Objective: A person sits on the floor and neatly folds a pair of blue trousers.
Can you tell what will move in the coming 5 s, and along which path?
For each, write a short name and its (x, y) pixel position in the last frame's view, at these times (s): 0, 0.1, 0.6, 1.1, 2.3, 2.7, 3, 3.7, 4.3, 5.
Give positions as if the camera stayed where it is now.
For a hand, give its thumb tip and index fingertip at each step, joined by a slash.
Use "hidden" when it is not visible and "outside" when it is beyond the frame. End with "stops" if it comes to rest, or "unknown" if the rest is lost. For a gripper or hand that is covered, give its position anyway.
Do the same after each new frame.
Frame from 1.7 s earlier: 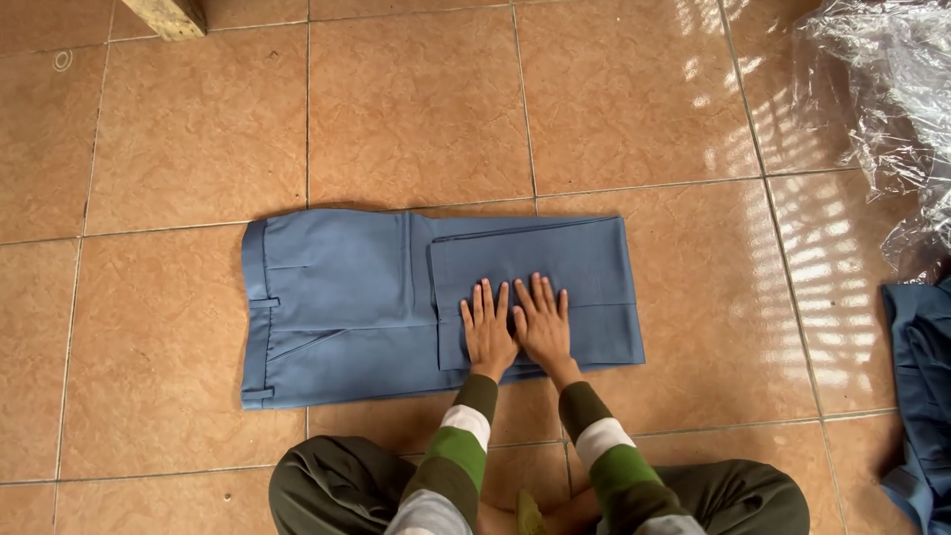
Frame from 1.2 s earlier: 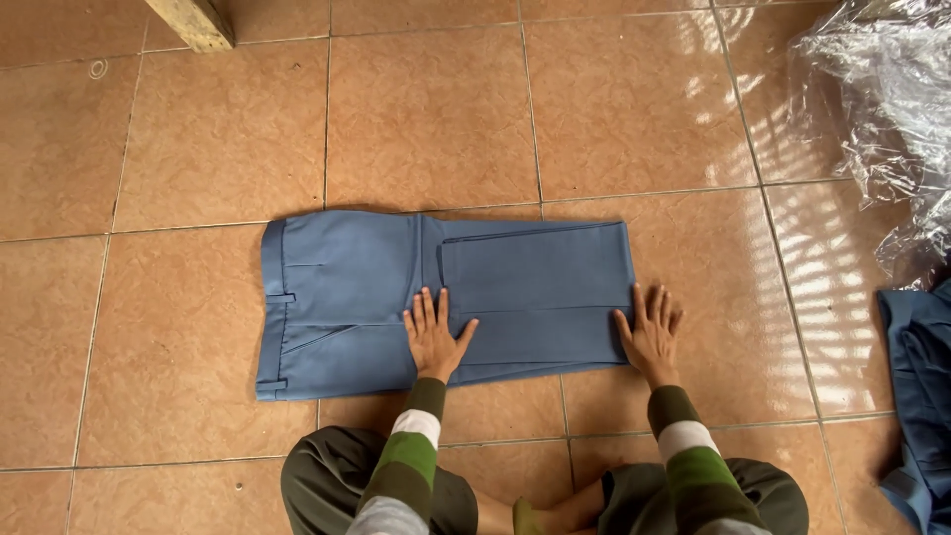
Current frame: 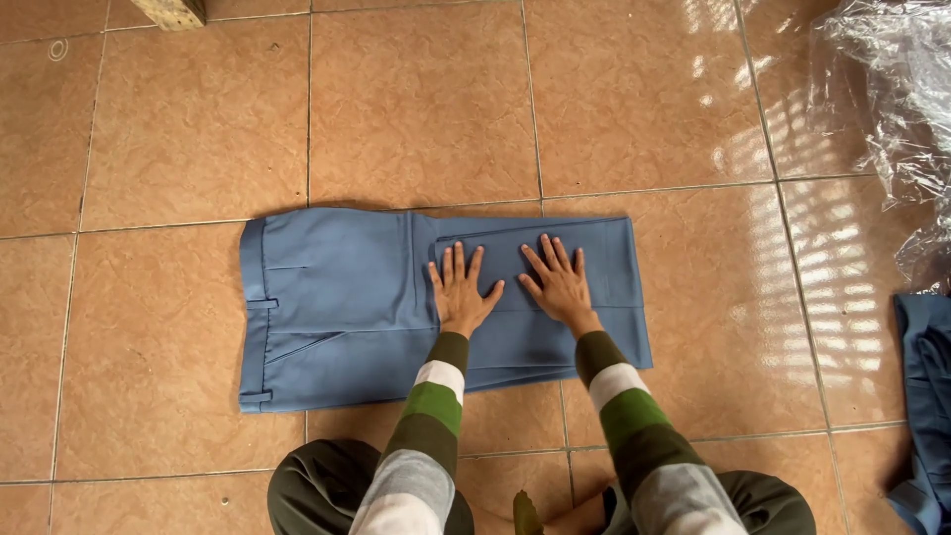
blue trousers: (443, 306) (443, 306) (443, 306) (477, 292) (491, 293) (484, 298) (484, 301) (456, 289) (447, 287) (527, 294)
left hand: (500, 285)/(477, 250) (493, 284)/(462, 248) (457, 303)/(429, 276) (487, 328)/(449, 292) (565, 303)/(548, 289) (565, 297)/(559, 300) (541, 299)/(536, 298) (420, 297)/(416, 296) (366, 313)/(361, 311) (433, 310)/(427, 308)
right hand: (524, 275)/(528, 245) (546, 266)/(555, 233) (626, 287)/(642, 287) (653, 291)/(661, 288) (585, 295)/(604, 275) (559, 314)/(576, 285) (574, 324)/(585, 298) (568, 294)/(570, 288) (530, 298)/(545, 286) (589, 310)/(611, 292)

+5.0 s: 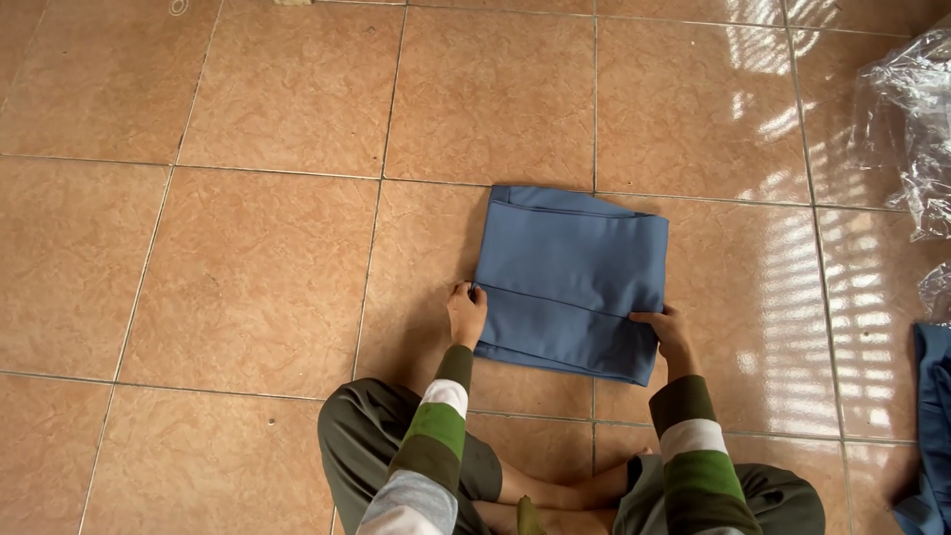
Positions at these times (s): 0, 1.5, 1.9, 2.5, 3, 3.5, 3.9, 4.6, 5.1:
blue trousers: (569, 285) (579, 302) (586, 308) (608, 242) (599, 262) (581, 291) (586, 289) (591, 309) (595, 296)
left hand: (478, 287)/(472, 284) (556, 264)/(532, 226) (527, 238)/(489, 218) (547, 204)/(509, 192) (488, 283)/(501, 281) (469, 324)/(481, 319) (572, 319)/(574, 283) (542, 245)/(505, 248) (533, 238)/(511, 220)
right hand: (624, 314)/(647, 303) (593, 267)/(615, 237) (674, 273)/(698, 267) (704, 223)/(710, 212) (672, 341)/(659, 322) (658, 379)/(635, 358) (563, 332)/(573, 299) (658, 288)/(677, 299) (660, 263)/(679, 259)

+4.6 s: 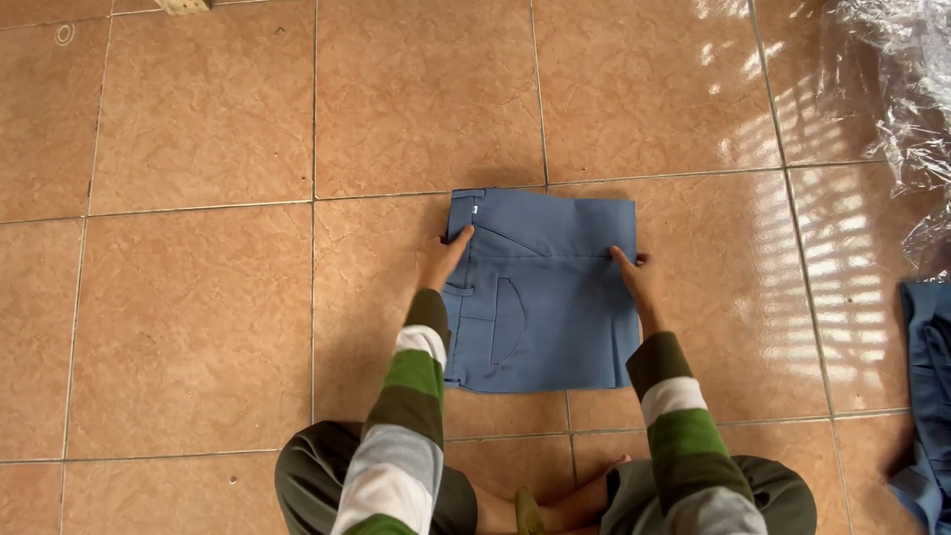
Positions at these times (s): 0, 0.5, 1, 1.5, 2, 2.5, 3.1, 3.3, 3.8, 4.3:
blue trousers: (541, 291) (533, 292) (547, 287) (547, 287) (547, 287) (547, 287) (539, 267) (529, 293) (504, 296) (501, 276)
left hand: (480, 232)/(445, 239) (466, 230)/(443, 211) (512, 244)/(510, 213) (500, 225)/(458, 193) (483, 230)/(452, 195) (486, 298)/(460, 264) (540, 318)/(540, 339) (508, 294)/(498, 319) (435, 290)/(418, 309) (445, 255)/(427, 260)
right hand: (609, 249)/(631, 255) (604, 229)/(623, 219) (518, 256)/(517, 226) (624, 235)/(652, 209) (599, 226)/(624, 197) (584, 288)/(597, 255) (596, 289)/(600, 294) (574, 319)/(572, 327) (578, 232)/(595, 231) (557, 242)/(576, 237)

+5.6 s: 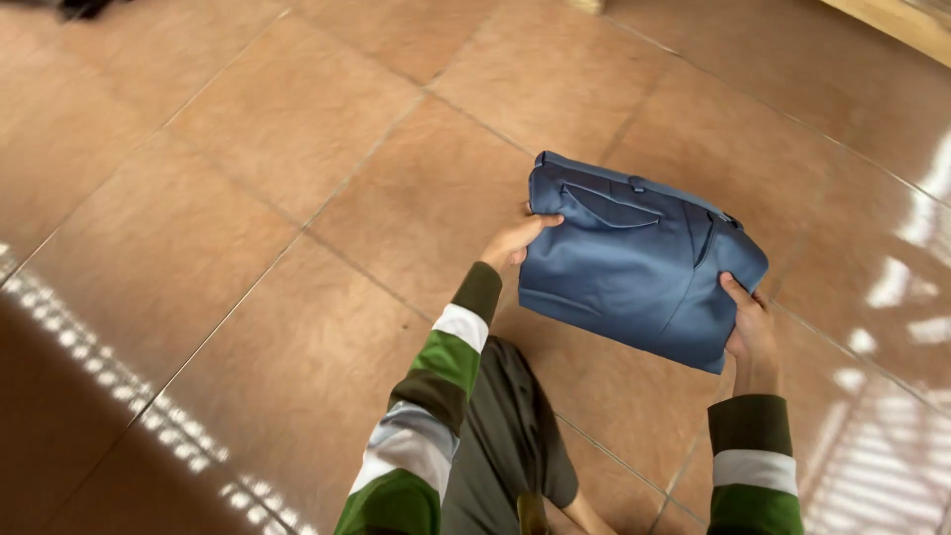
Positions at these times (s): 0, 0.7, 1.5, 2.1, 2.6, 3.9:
blue trousers: (639, 263) (347, 302) (278, 329) (270, 344) stops
left hand: (562, 221)/(549, 208) (269, 317)/(263, 310) (273, 411)/(257, 424) (304, 376)/(264, 367) (306, 376)/(264, 370) (266, 338)/(219, 321)
right hand: (727, 279)/(732, 272) (406, 260)/(422, 260) (371, 336)/(379, 303) (320, 380)/(312, 352) (330, 366)/(339, 320) (340, 351)/(345, 316)

